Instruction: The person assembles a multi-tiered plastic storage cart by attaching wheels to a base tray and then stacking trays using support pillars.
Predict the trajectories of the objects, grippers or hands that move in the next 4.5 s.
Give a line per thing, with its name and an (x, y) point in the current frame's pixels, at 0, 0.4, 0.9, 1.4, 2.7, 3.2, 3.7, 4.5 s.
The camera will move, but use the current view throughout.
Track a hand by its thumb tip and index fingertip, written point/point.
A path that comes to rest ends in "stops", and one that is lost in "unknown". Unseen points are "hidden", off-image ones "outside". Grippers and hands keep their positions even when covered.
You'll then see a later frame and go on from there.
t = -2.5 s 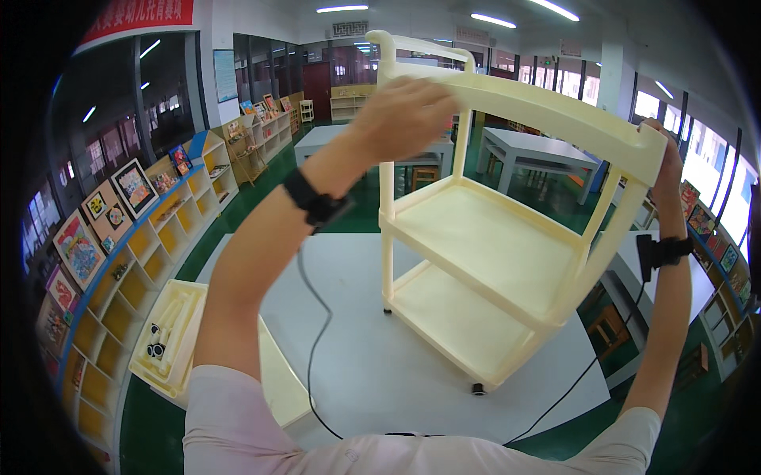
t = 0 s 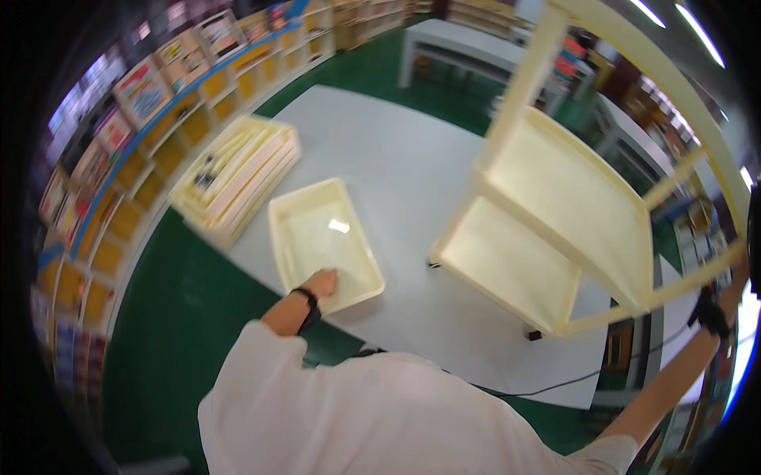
cream plastic bin: (325, 243) (325, 243) (325, 243) (317, 249) (338, 219) (368, 201) (353, 207) (367, 237)
small round cream cap: hidden (424, 311) (653, 259) hidden hidden (397, 260) hidden hidden
small round cream cap: hidden hidden hidden hidden (303, 269) (322, 262) (425, 246) (694, 195)
left hand: (335, 289)/(335, 278) (420, 300)/(425, 291) (400, 277)/(406, 262) (327, 319)/(322, 306) (305, 291)/(311, 291) (310, 278)/(313, 278) (298, 289)/(306, 287) (306, 295)/(310, 295)

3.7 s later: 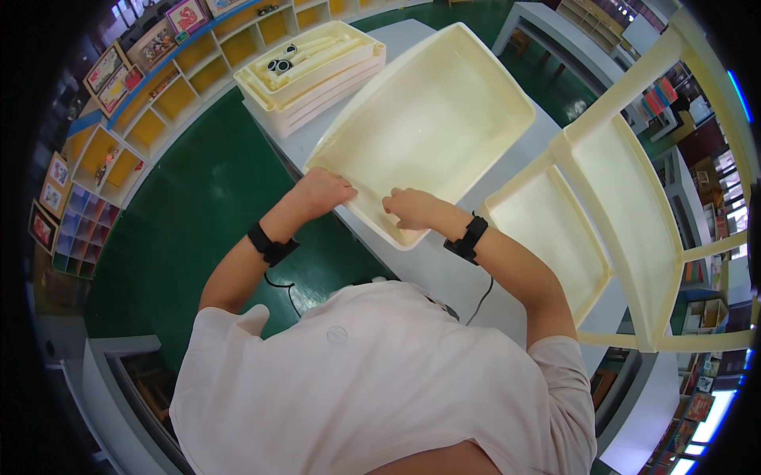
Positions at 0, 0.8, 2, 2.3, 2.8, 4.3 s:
cream three-tier plastic cart: (624, 214) (624, 214) (631, 196) (631, 198) (621, 191) (617, 180)
cream plastic bin: (422, 133) (423, 169) stops
small round cream cap: (492, 191) (735, 266) hidden hidden hidden hidden
left hand: (341, 195)/(349, 195) (341, 207)/(344, 208) (566, 75)/(560, 86) (559, 67)/(554, 78) (550, 65)/(548, 76) (551, 64)/(545, 72)
right hand: (401, 216)/(390, 209) (729, 264)/(748, 250) unknown

